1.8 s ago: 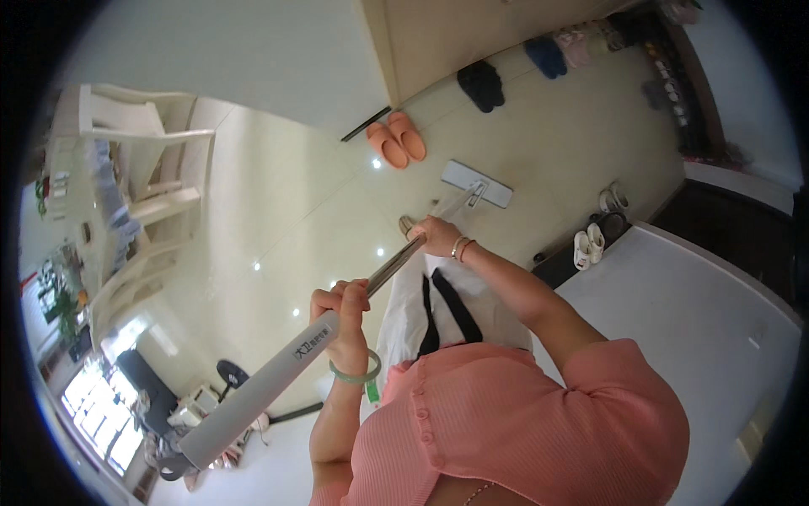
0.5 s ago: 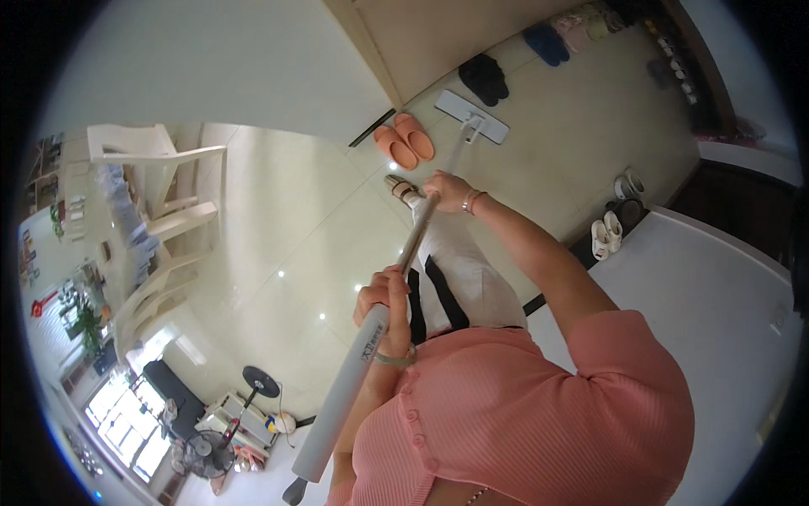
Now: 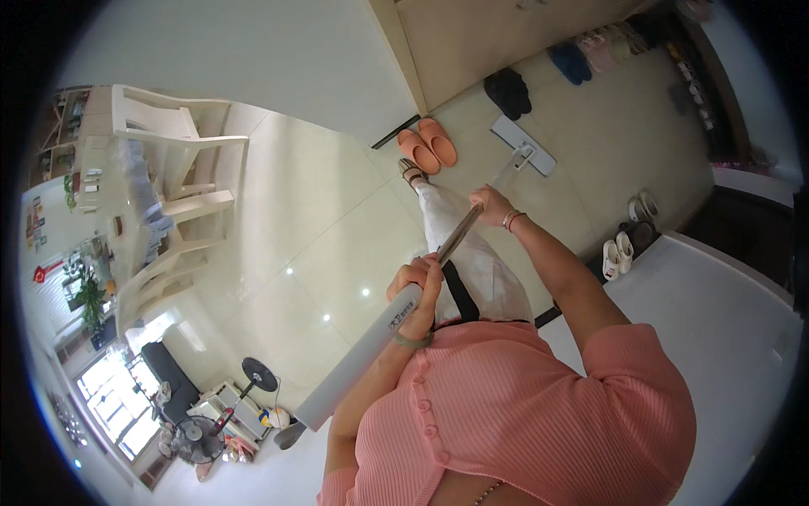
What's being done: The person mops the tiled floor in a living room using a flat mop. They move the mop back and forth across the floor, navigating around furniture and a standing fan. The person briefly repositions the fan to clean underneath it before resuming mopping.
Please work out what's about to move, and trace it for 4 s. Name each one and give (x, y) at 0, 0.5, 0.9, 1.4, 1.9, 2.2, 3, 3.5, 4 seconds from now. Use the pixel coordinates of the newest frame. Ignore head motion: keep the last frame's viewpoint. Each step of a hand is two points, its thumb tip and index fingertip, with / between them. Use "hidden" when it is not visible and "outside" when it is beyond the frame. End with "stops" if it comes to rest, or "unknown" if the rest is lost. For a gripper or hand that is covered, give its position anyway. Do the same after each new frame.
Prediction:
left hand: (437, 265)/(426, 283) (434, 257)/(423, 273) (431, 258)/(420, 276) (426, 255)/(416, 271) (430, 253)/(419, 271) (425, 252)/(415, 269) (440, 253)/(428, 267) (424, 251)/(413, 266) (433, 249)/(421, 265)

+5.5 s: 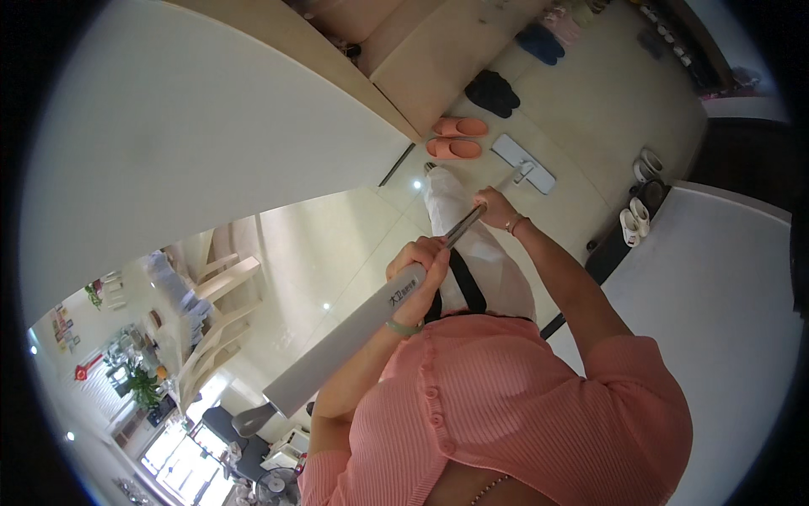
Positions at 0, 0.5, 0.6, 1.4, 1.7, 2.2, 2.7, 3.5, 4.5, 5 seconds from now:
flat mop with gray handle: (466, 223) (458, 217) (461, 217) (473, 222) (492, 215) (492, 214) (504, 219) (529, 216) (412, 358) (560, 259)
left hand: (445, 251)/(430, 265) (433, 245)/(419, 257) (437, 244)/(422, 257) (455, 262)/(439, 271) (473, 241)/(456, 243) (476, 240)/(458, 243) (489, 250)/(471, 257) (529, 253)/(522, 264) (383, 440)/(376, 448) (560, 306)/(553, 313)
right hand: (479, 208)/(480, 209) (469, 210)/(475, 204) (470, 210)/(476, 203) (484, 213)/(482, 205) (504, 208)/(505, 204) (499, 207)/(505, 207) (508, 208)/(510, 209) (530, 198)/(533, 195) (415, 341)/(418, 337) (563, 233)/(562, 234)

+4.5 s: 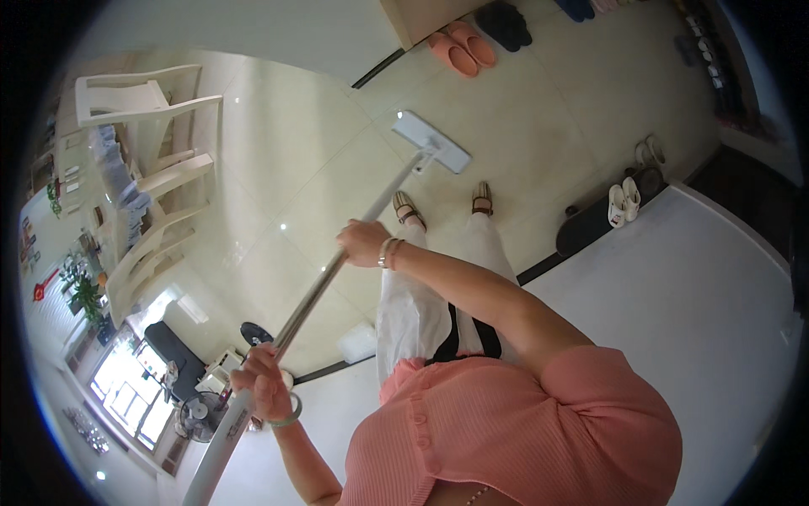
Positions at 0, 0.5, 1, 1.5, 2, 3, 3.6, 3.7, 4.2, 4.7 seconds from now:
flat mop with gray handle: (331, 271) (545, 190) (328, 283) (395, 254) (552, 209) (355, 282) (565, 236) (567, 243) (481, 272) (319, 330)
left hand: (265, 376)/(259, 385) (541, 238)/(531, 244) (277, 389)/(264, 393) (332, 356)/(314, 366) (548, 248)/(535, 257) (276, 386)/(265, 388) (555, 272)/(546, 283) (561, 289)/(550, 299) (446, 342)/(433, 352) (270, 409)/(262, 414)
right hand: (345, 255)/(350, 251) (550, 171)/(549, 172) (338, 258)/(337, 256) (404, 231)/(409, 229) (553, 185)/(555, 186) (356, 266)/(362, 264) (560, 213)/(559, 213) (560, 219)/(558, 219) (481, 236)/(483, 236) (326, 298)/(327, 297)

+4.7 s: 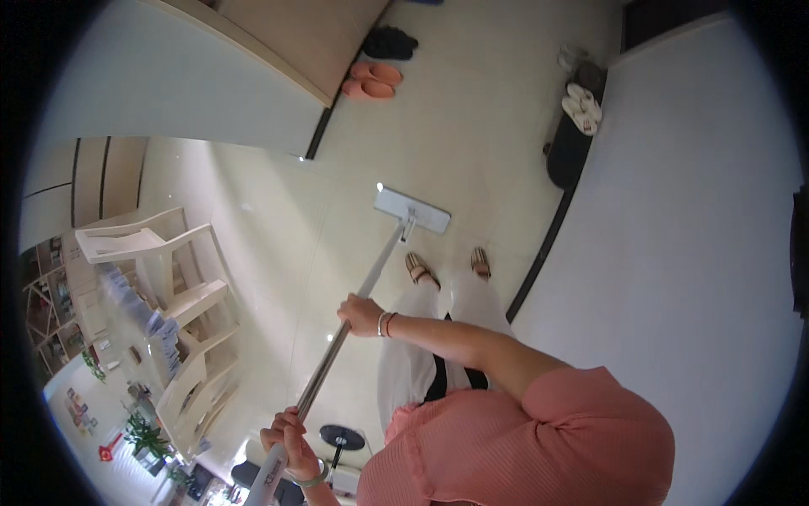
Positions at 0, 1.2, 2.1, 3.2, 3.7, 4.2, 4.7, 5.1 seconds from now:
flat mop with gray handle: (338, 342) (490, 302) (329, 316) (335, 320) (314, 367) (390, 250) (371, 259) (293, 373)
left hand: (291, 428)/(287, 440) (481, 362)/(469, 375) (331, 403)/(316, 419) (312, 407)/(305, 423) (318, 443)/(304, 455) (373, 321)/(363, 340) (352, 326)/(340, 337) (274, 452)/(273, 464)
right hand: (347, 323)/(347, 322) (487, 275)/(489, 276) (326, 292)/(336, 288) (345, 298)/(355, 295) (325, 344)/(334, 339) (400, 223)/(406, 220) (389, 224)/(392, 223) (310, 356)/(313, 355)

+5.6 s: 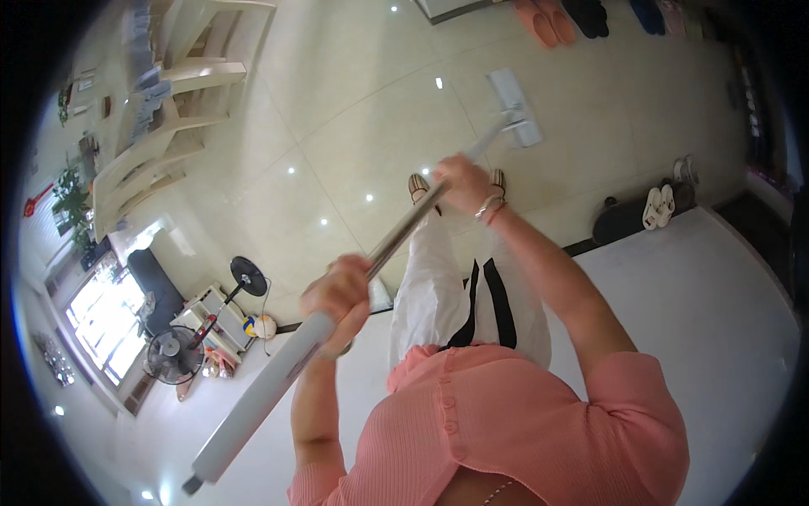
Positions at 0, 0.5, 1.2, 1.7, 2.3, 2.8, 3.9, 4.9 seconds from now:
flat mop with gray handle: (421, 209) (553, 166) (282, 186) (291, 214) (556, 203) (308, 237) (523, 276) (300, 267)
left hand: (372, 307)/(347, 314) (539, 217)/(523, 213) (219, 277)/(206, 287) (210, 289)/(203, 306) (538, 255)/(525, 254) (241, 323)/(226, 331) (495, 336)/(484, 347) (240, 329)/(222, 335)
right hand: (438, 180)/(441, 181) (561, 140)/(564, 143) (312, 164)/(312, 165) (325, 194)/(327, 193) (563, 176)/(563, 178) (329, 206)/(330, 205) (530, 238)/(532, 241) (331, 222)/(334, 230)

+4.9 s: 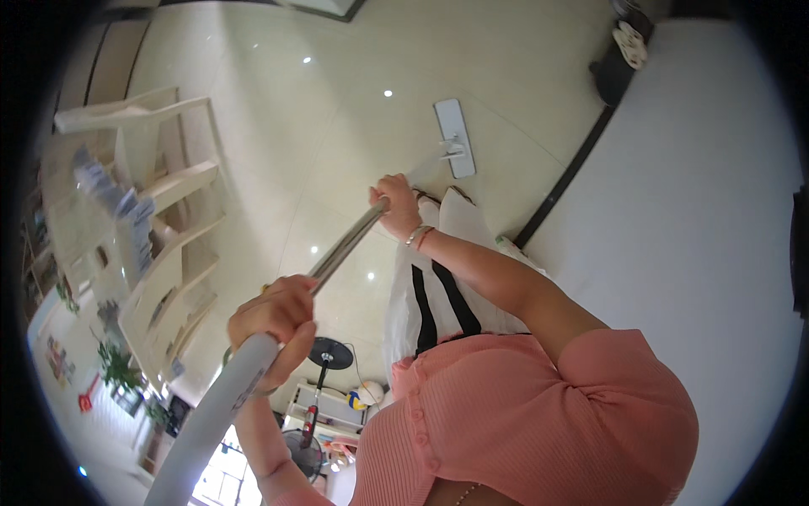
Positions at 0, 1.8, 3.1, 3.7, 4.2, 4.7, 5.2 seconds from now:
flat mop with gray handle: (360, 230) (289, 248) (377, 92) (200, 144) (184, 81) (155, 34) (156, 36)
left hand: (314, 324)/(288, 343) (256, 347)/(245, 362) (341, 129)/(321, 144) (160, 201)/(149, 220) (159, 113)/(146, 125) (126, 49)/(119, 56) (132, 51)/(127, 57)
right hand: (370, 193)/(378, 199) (319, 215)/(319, 214) (397, 78)/(399, 76) (236, 121)/(234, 120) (210, 69)/(208, 66) (182, 29)/(180, 27) (177, 29)/(176, 28)

